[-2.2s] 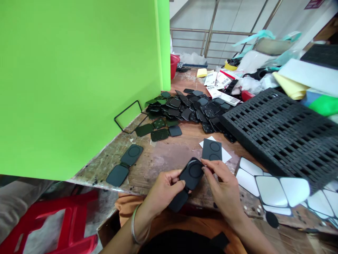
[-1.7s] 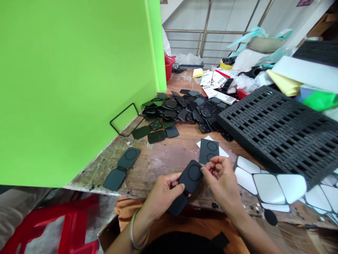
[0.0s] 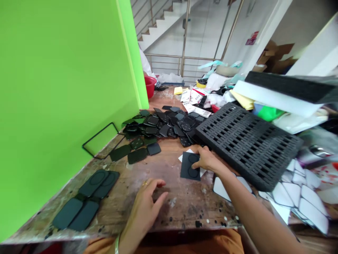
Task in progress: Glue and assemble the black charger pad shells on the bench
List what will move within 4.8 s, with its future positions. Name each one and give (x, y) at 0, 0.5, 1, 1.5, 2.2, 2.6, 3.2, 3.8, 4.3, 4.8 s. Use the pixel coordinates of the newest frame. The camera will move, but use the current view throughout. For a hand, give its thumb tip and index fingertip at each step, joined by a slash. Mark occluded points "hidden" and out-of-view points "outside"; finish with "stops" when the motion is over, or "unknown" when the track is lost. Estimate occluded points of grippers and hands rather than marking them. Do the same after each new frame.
dark cover sheet with two rings: (191, 166) (189, 170) (183, 180) (175, 178) (193, 174) (197, 175) (203, 179) (193, 177) (169, 174) (169, 174)
white scrap sheet with black outlines: (231, 190) (231, 190) (231, 190) (231, 190) (239, 193) (278, 216) hidden hidden hidden hidden
black hinged charger shell: (144, 152) (144, 152) (144, 152) (144, 152) (144, 152) (144, 152) (144, 152) (147, 152) (146, 179) (142, 187)
black hinged charger shell: hidden hidden hidden hidden hidden hidden hidden hidden (174, 135) (167, 136)
left hand: (164, 192)/(165, 186) (167, 195)/(168, 189) (165, 197)/(169, 189) (168, 198)/(170, 184) (176, 199)/(178, 182) (175, 198)/(179, 180) (191, 204)/(195, 187) (147, 159)/(143, 150) (144, 187)/(158, 176) (150, 197)/(153, 179)
right hand: (193, 167)/(196, 154) (197, 163)/(192, 157) (191, 164)/(191, 167) (211, 165)/(206, 161) (237, 225)/(232, 189) (281, 226)/(262, 211) (249, 208)/(236, 193) (206, 173)/(202, 167) (173, 142)/(172, 139) (174, 142)/(169, 135)

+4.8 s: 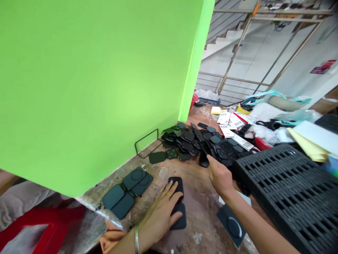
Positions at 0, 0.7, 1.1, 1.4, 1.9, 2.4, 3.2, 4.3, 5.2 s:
black hinged charger shell: (177, 202) (179, 198) (174, 194) (165, 199) stops
black hinged charger shell: (204, 157) (206, 213) (199, 215) (196, 214) (191, 214) (183, 207) (182, 203) (179, 203) (178, 206)
black hinged charger shell: hidden (203, 164) (203, 164) (200, 160) (201, 158) (203, 158) (201, 218) (196, 219) (194, 217)
black hinged charger shell: hidden hidden hidden hidden hidden hidden hidden (215, 155) (214, 234)
left hand: (178, 214)/(184, 196) (187, 221)/(188, 194) (193, 232)/(196, 203) (204, 247)/(204, 213) outside/(197, 215) (186, 244)/(190, 206) (186, 232)/(192, 204) (201, 241)/(203, 213) (197, 237)/(204, 213)
right hand: (212, 166)/(207, 156) (214, 220)/(213, 209) (205, 186)/(206, 184) (200, 167)/(201, 162) (198, 164)/(200, 160) (198, 163)/(202, 160) (208, 188)/(201, 190) (215, 164)/(216, 163) (222, 223)/(220, 209)

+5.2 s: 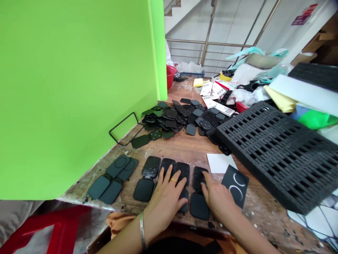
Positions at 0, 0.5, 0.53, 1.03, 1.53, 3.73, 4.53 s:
dark cover sheet with two rings: (235, 186) (237, 179) (238, 181) (249, 204) (259, 199) stops
white rectangular backing paper: (221, 163) (219, 163) (219, 163) (238, 174) (244, 174) stops
black hinged charger shell: (200, 193) (200, 195) (200, 195) (200, 195) (200, 196) (198, 182) (200, 183)
black hinged charger shell: (147, 138) (147, 138) (145, 138) (151, 138) (225, 188) (221, 192) (221, 193)
small white glue bottle: hidden hidden hidden hidden hidden outside (239, 167)
left hand: (183, 199)/(187, 180) (158, 159)/(159, 150) (154, 154)/(154, 146) (149, 143)/(147, 137) (201, 185)/(207, 173) (220, 219)/(224, 195) (223, 219)/(223, 195)
right hand: (204, 183)/(203, 173) (214, 176)/(213, 163) (215, 178)/(214, 164) (239, 186)/(236, 176) (241, 203)/(228, 189) (310, 193)/(313, 186) (240, 164)/(239, 166)

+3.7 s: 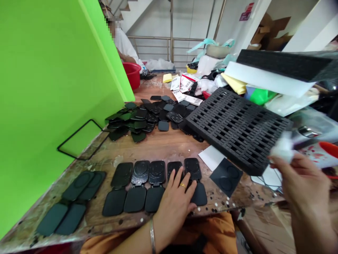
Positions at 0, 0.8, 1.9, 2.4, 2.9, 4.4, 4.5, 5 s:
black hinged charger shell: (175, 178) (175, 179) (175, 179) (175, 179) (175, 179) (177, 187) stops
small white glue bottle: (283, 150) (207, 154) (205, 153) (207, 160) (197, 152) (189, 157) (189, 161) (180, 155)
left hand: (197, 207)/(198, 183) (199, 207)/(197, 183) (199, 205)/(197, 183) (199, 206)/(197, 183) (199, 205)/(197, 183) (180, 207)/(179, 186) stops
right hand: (260, 160)/(263, 153) (208, 150)/(208, 152) (202, 152)/(204, 153) (202, 161)/(207, 164) (194, 152)/(197, 155) (185, 157)/(190, 160) (184, 161)/(189, 164) (176, 155)/(181, 158)

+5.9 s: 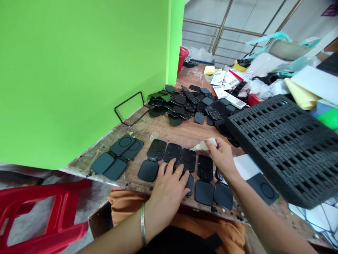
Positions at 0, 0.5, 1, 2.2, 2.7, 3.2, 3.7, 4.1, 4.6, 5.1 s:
black hinged charger shell: (170, 160) (170, 160) (170, 160) (170, 163) (170, 164) (170, 163) (170, 169) stops
small white glue bottle: (206, 145) (205, 152) (200, 143) (189, 139) (181, 146) (190, 140) (176, 136) (171, 135) (160, 141) (176, 136)
left hand: (189, 188)/(189, 173) (190, 188)/(189, 172) (190, 189)/(189, 173) (174, 182)/(174, 168) (175, 182)/(174, 168) (175, 183)/(174, 169) (158, 173)/(158, 163) (157, 175)/(158, 163) (161, 178)/(158, 163) (163, 179)/(158, 163)
right hand: (206, 140)/(207, 146) (201, 150)/(207, 156) (196, 142)/(203, 148) (187, 135)/(190, 140) (177, 145)/(180, 149) (187, 137)/(191, 142) (174, 130)/(177, 134) (168, 133)/(172, 136) (155, 140)/(160, 142) (173, 132)/(177, 135)

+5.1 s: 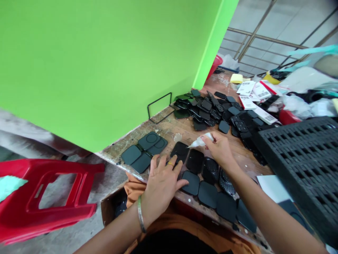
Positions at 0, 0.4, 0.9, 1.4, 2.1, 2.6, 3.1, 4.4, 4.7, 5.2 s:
black hinged charger shell: (176, 161) (183, 157) (198, 147) stops
black hinged charger shell: (247, 208) (247, 208) (247, 208) (247, 208) (247, 208) (247, 208) (247, 208) (251, 196) (247, 195) (247, 195)
small white glue bottle: (203, 140) (283, 168) (315, 217) outside outside hidden hidden hidden hidden hidden
silver magnet ring: hidden hidden hidden hidden hidden hidden (326, 120) (248, 178) stops
left hand: (187, 181)/(183, 163) (188, 171)/(186, 159) (236, 197)/(249, 195) (240, 197)/(251, 190) (240, 198)/(255, 193) (235, 199)/(249, 192) unknown
right hand: (203, 136)/(204, 140) (288, 172)/(283, 167) (321, 222)/(321, 214) outside outside outside (334, 115)/(331, 118) (262, 192)/(253, 186) outside/(334, 153) outside

